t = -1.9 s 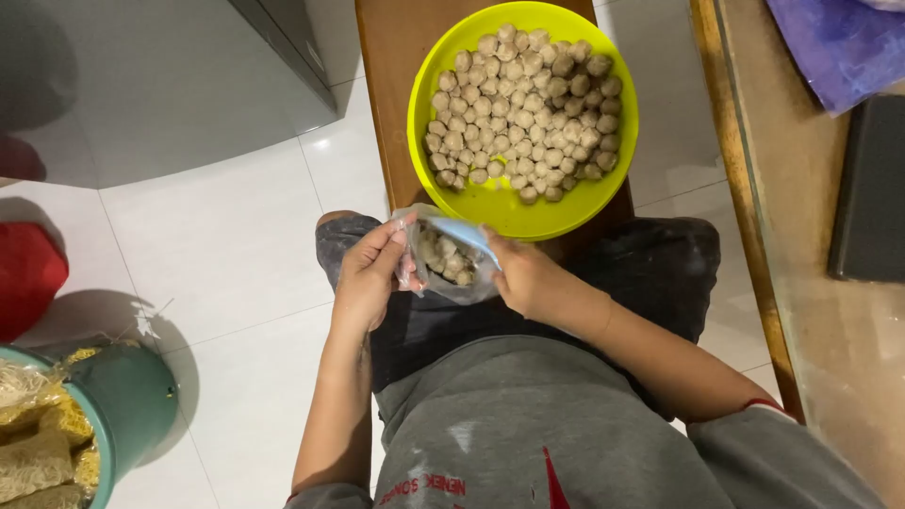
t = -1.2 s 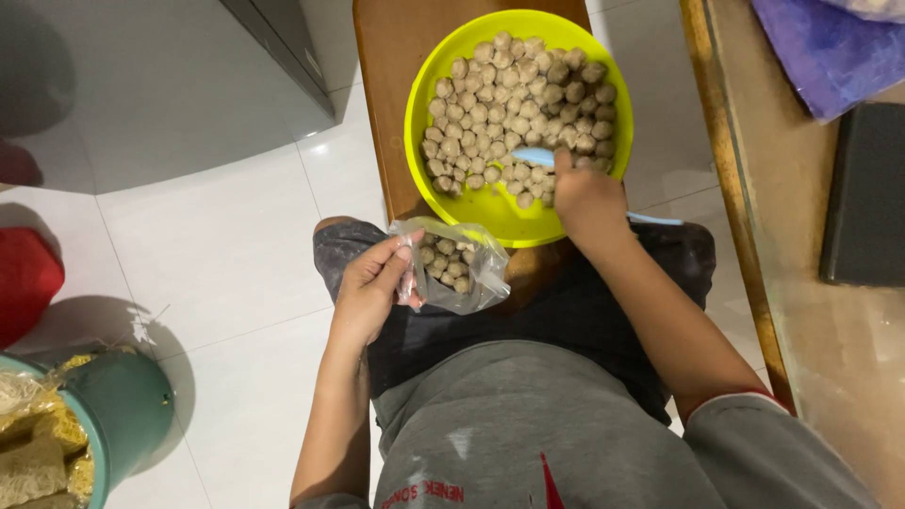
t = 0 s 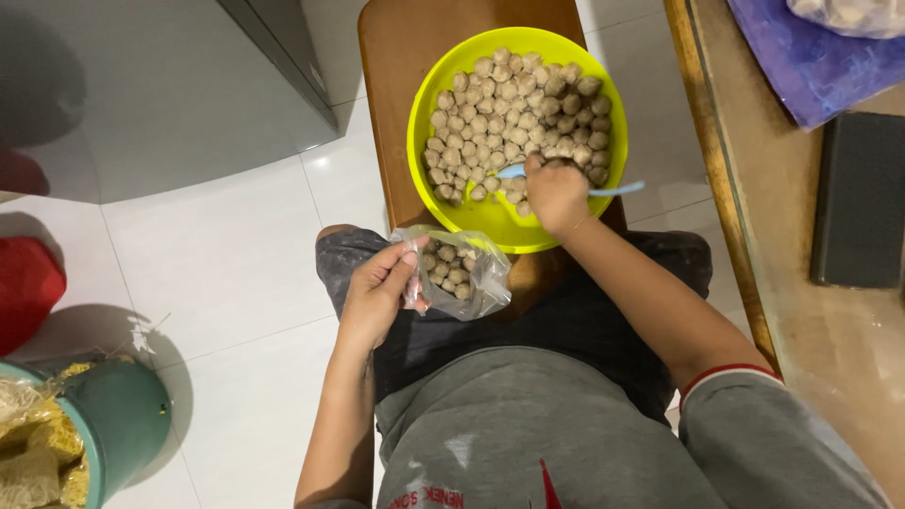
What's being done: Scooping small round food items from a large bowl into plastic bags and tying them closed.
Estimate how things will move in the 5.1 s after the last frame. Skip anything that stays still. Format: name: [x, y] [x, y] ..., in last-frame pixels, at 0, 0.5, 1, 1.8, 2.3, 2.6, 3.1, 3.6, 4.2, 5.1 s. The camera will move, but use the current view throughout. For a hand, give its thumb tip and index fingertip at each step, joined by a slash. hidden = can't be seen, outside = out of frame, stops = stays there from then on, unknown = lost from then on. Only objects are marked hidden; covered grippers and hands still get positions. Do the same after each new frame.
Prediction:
light blue plastic spoon: [520, 171] [505, 202] [494, 213] [510, 216] [469, 248] [486, 180] [477, 197] [517, 190] [523, 186] [525, 220]
right hand: [543, 183]/[543, 170] [531, 223]/[518, 217] [508, 227]/[504, 227] [516, 238]/[508, 229] [482, 275]/[479, 255] [511, 204]/[508, 188] [503, 210]/[492, 203] [540, 191]/[535, 186] [550, 188]/[536, 173] [540, 219]/[531, 201]

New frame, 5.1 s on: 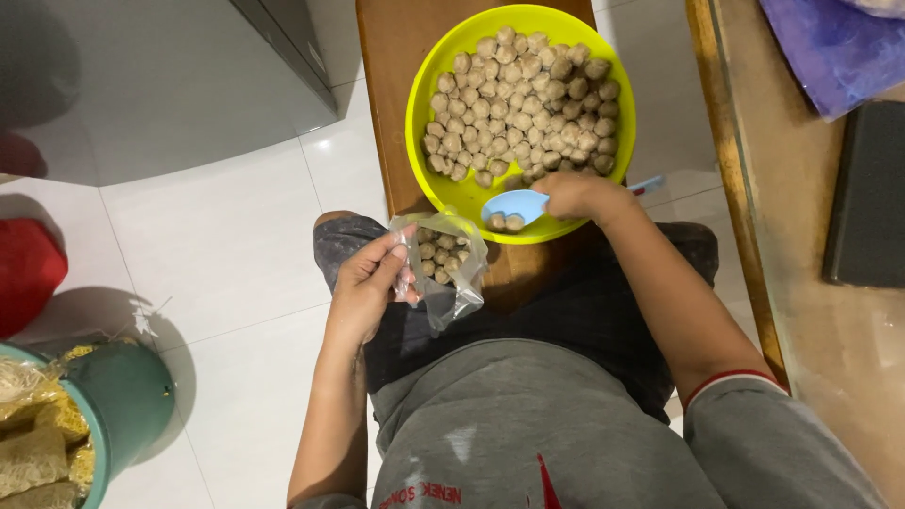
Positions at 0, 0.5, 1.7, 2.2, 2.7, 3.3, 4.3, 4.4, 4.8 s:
light blue plastic spoon: [526, 206] [519, 205] [565, 156] [551, 170] [540, 152] [500, 154] [526, 163] [536, 156] [521, 163]
right hand: [541, 206]/[533, 187] [534, 216]/[547, 231] [589, 165]/[589, 165] [576, 204]/[572, 162] [550, 171]/[557, 159] [521, 175]/[516, 152] [549, 165]/[547, 171] [560, 158]/[560, 169] [547, 173]/[539, 163]

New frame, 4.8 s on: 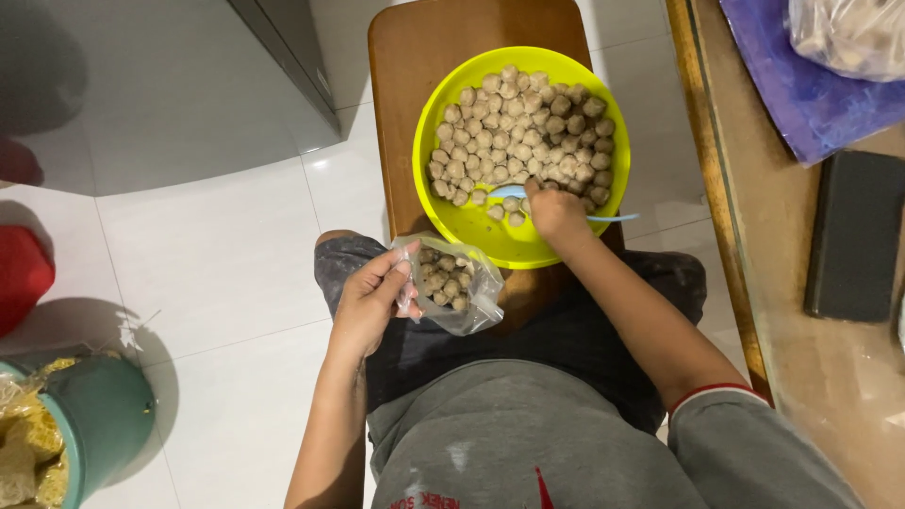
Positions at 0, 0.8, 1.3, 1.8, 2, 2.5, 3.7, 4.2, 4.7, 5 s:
light blue plastic spoon: [518, 191] [523, 236] [528, 243] [524, 241] [511, 231] [511, 226] [499, 179] [481, 183] [483, 189] [499, 200]
right hand: [542, 201]/[535, 191] [537, 233]/[535, 244] [553, 251]/[543, 254] [535, 248]/[532, 251] [525, 244]/[527, 247] [523, 242]/[524, 241] [524, 197]/[513, 177] [508, 198]/[495, 172] [505, 195]/[497, 187] [516, 195]/[508, 193]

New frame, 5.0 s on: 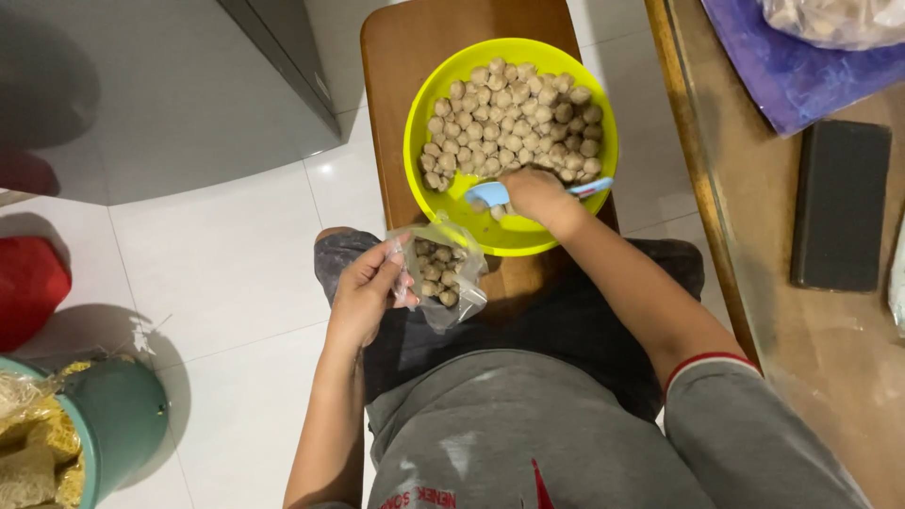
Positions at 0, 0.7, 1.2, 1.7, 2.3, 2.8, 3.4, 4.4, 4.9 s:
light blue plastic spoon: [496, 194] [509, 220] [508, 214] [469, 206] [517, 140] [487, 116] [509, 135] [491, 153] [504, 198]
left hand: [398, 257]/[407, 238] [396, 259]/[403, 240] [397, 260]/[404, 240] [390, 251]/[399, 234] [396, 255]/[403, 236] [395, 255]/[402, 236] [398, 253]/[406, 239] [445, 217]/[447, 241] [444, 218]/[450, 243]
right hand: [513, 188]/[506, 187] [521, 227]/[518, 209] [522, 222]/[515, 222] [503, 236]/[480, 201] [545, 160]/[531, 133] [517, 124]/[496, 104] [526, 147]/[523, 135] [522, 167]/[503, 145] [527, 208]/[526, 215]

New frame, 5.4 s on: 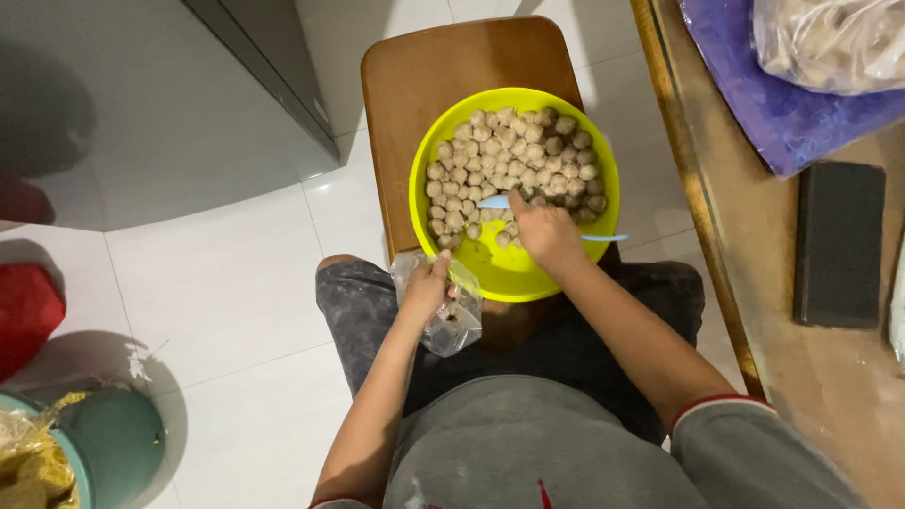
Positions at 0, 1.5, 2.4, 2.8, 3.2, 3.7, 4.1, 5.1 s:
light blue plastic spoon: [502, 202] [497, 263] [506, 251] [497, 262] [501, 227] [494, 222] [537, 222] [539, 262]
left hand: [445, 252]/[450, 273] [455, 269]/[454, 288] [403, 291]/[416, 289] [403, 292]/[412, 281] [401, 293]/[404, 277] stops
right hand: [533, 219]/[518, 192] [517, 272]/[506, 255] [520, 268]/[514, 252] [519, 282]/[503, 260] [524, 257]/[515, 225] [518, 235]/[506, 212] [562, 233]/[559, 239] [563, 260]/[551, 250]

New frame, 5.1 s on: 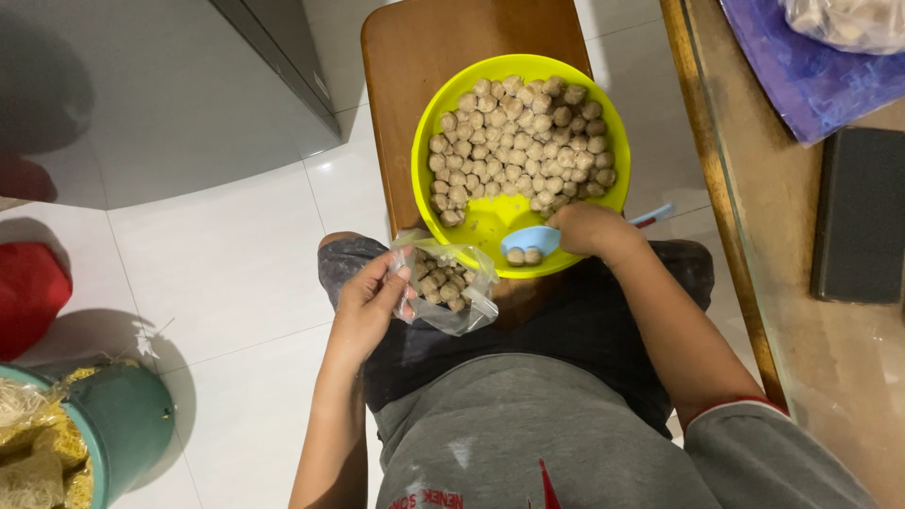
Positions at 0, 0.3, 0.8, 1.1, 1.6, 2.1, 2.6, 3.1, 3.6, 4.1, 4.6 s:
light blue plastic spoon: [543, 239] [526, 238] [520, 217] [477, 227] [486, 190] [453, 191] [468, 179] [471, 168] [486, 192] [502, 183] [529, 216]
clear plastic bag of meatballs: [445, 284] [445, 285] [445, 284] [445, 283] [443, 284] [444, 284] [440, 275] [435, 275] [432, 265] stops
left hand: [403, 271]/[406, 251] [401, 272]/[406, 251] [403, 271]/[406, 251] [400, 268]/[403, 249] [414, 277]/[424, 274] [441, 273]/[437, 274] [454, 245]/[449, 248] [441, 240]/[432, 232] [434, 224]/[426, 216] [430, 225]/[419, 219] [431, 228]/[426, 222]
right hand: [568, 237]/[556, 227] [547, 245]/[539, 229] [542, 228]/[536, 234] [508, 245]/[489, 219] [522, 216]/[498, 181] [465, 195]/[444, 184] [459, 183]/[454, 185] [456, 203]/[454, 209] [469, 210]/[468, 208] [525, 184]/[515, 172] [546, 207]/[544, 215]

